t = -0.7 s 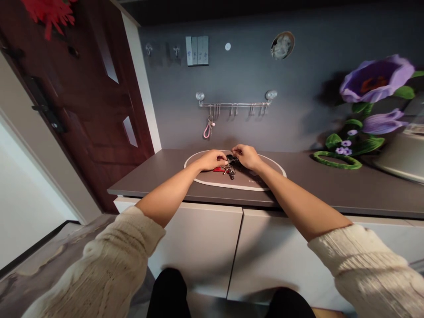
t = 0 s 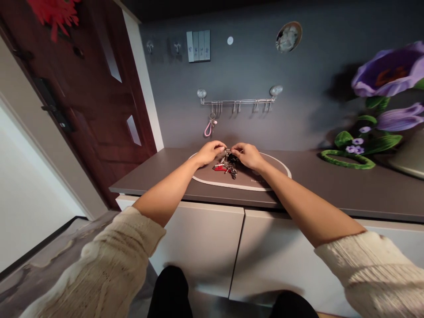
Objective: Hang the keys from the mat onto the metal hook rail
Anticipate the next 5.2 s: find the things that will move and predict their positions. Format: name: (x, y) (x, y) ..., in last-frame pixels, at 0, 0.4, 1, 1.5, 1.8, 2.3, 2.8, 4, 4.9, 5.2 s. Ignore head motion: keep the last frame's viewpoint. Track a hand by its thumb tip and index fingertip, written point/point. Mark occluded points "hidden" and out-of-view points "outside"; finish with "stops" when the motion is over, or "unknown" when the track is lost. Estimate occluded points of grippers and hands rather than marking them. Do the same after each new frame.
keys with long brown charm: (225, 155) (222, 152) (224, 149) (228, 150) (229, 150) (228, 151) (224, 149) (215, 123) (215, 126) (215, 127)
left hand: (224, 148)/(227, 148) (225, 140)/(226, 141) (225, 139)/(223, 139) (226, 144)/(225, 139) (227, 146)/(227, 141) (228, 140)/(228, 143) (224, 136)/(224, 140) (203, 132)/(208, 136) stops
right hand: (233, 151)/(230, 151) (228, 147)/(226, 149) (229, 144)/(228, 146) (231, 141)/(231, 143) (233, 139)/(233, 142) (232, 140)/(232, 141) (229, 139)/(232, 141) (221, 113)/(219, 114) unknown

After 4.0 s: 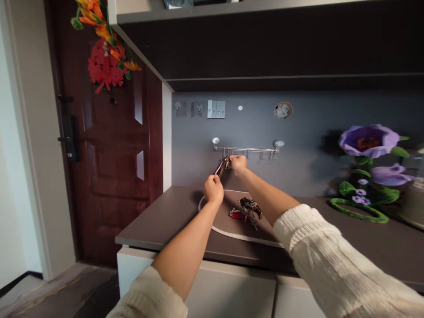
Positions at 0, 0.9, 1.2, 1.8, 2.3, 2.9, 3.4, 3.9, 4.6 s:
left hand: (216, 176)/(220, 179) (216, 176)/(219, 180) (217, 177)/(221, 181) (232, 188)/(233, 190) (243, 208)/(245, 210) (242, 209)/(242, 213) (238, 200)/(238, 203) (238, 191)/(238, 194) (241, 191)/(240, 194)

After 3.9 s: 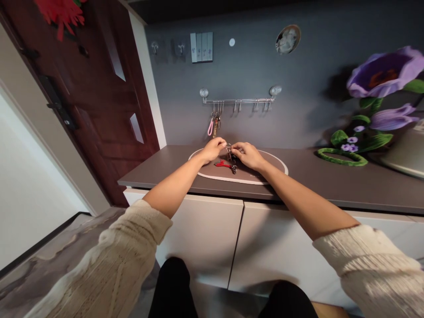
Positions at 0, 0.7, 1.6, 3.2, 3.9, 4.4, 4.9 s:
small bunch of silver keys: (229, 152) (231, 152) (229, 126) hidden (221, 118) stops
left hand: (226, 143)/(226, 146) (229, 143)/(228, 146) (215, 136)/(216, 139) (215, 136)/(216, 140) (219, 140)/(220, 143) (225, 153)/(227, 153) (227, 154)/(228, 156)
right hand: (232, 150)/(230, 150) (233, 145)/(234, 147) (231, 122)/(231, 126) unknown

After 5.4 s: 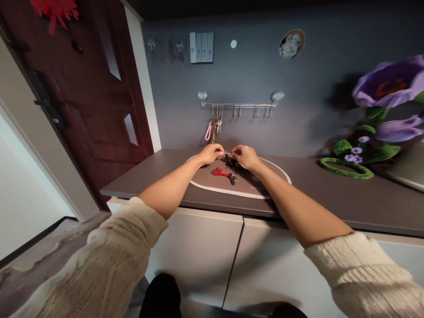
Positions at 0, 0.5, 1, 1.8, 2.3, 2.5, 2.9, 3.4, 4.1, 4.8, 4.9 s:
black-headed key on ring: (227, 158) (226, 153) (227, 149) (229, 128) (225, 119) (226, 119) (225, 121) (222, 123) stops
left hand: (223, 153)/(224, 154) (224, 146)/(225, 148) (226, 144)/(227, 145) (216, 138)/(219, 140) (215, 138)/(218, 140) (216, 138)/(219, 140) (216, 138)/(219, 141) (218, 140)/(220, 142) (230, 159)/(233, 160) (229, 163)/(230, 166) (229, 163)/(230, 166)
right hand: (233, 154)/(231, 155) (229, 150)/(228, 151) (230, 145)/(231, 148) (233, 125)/(233, 127) (229, 114)/(227, 115) (228, 113)/(226, 115) (228, 117)/(225, 120) (230, 121)/(228, 122) (239, 144)/(238, 147) (237, 157)/(235, 157) (237, 157)/(235, 157)

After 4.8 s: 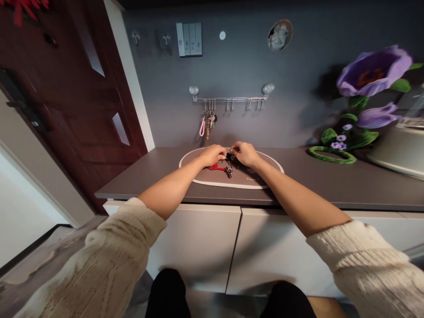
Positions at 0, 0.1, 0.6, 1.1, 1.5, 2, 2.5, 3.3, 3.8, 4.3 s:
black-headed keys on ring: (229, 157) (229, 157) (227, 157) (225, 152) (224, 146) (229, 147) (229, 140) hidden hidden (229, 118)
left hand: (225, 157)/(226, 160) (225, 157)/(225, 160) (221, 151)/(223, 155) (222, 145)/(223, 148) (224, 141)/(222, 142) (229, 143)/(226, 144) (221, 140)/(222, 141) (223, 146)/(224, 149) stops
right hand: (231, 151)/(230, 151) (231, 151)/(230, 151) (231, 151)/(230, 152) (228, 151)/(228, 150) (227, 144)/(227, 144) (230, 142)/(231, 145) (232, 135)/(233, 138) unknown

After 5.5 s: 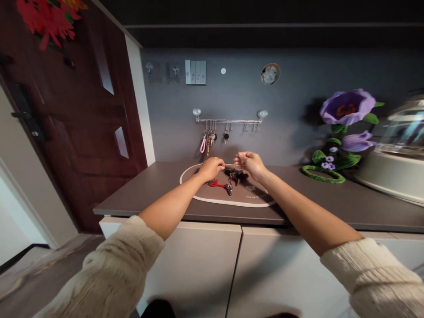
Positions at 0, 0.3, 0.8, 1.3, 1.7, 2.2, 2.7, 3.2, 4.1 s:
long silver keys on ring: hidden hidden (235, 175) (233, 175) (232, 172) (232, 168) (235, 167) (236, 169) (236, 138)
left hand: (224, 167)/(225, 168) (226, 170)/(228, 171) (232, 173)/(233, 175) (229, 169)/(230, 172) (227, 164)/(228, 167) (228, 161)/(229, 162) (232, 162)/(233, 164) (233, 164)/(234, 166) (222, 163)/(224, 164)
right hand: (239, 154)/(238, 156) (242, 161)/(241, 163) (244, 166)/(241, 167) (243, 167)/(241, 168) (243, 168)/(239, 168) (238, 166)/(236, 167) (237, 165)/(237, 166) (239, 162)/(239, 164) (237, 133)/(238, 134)

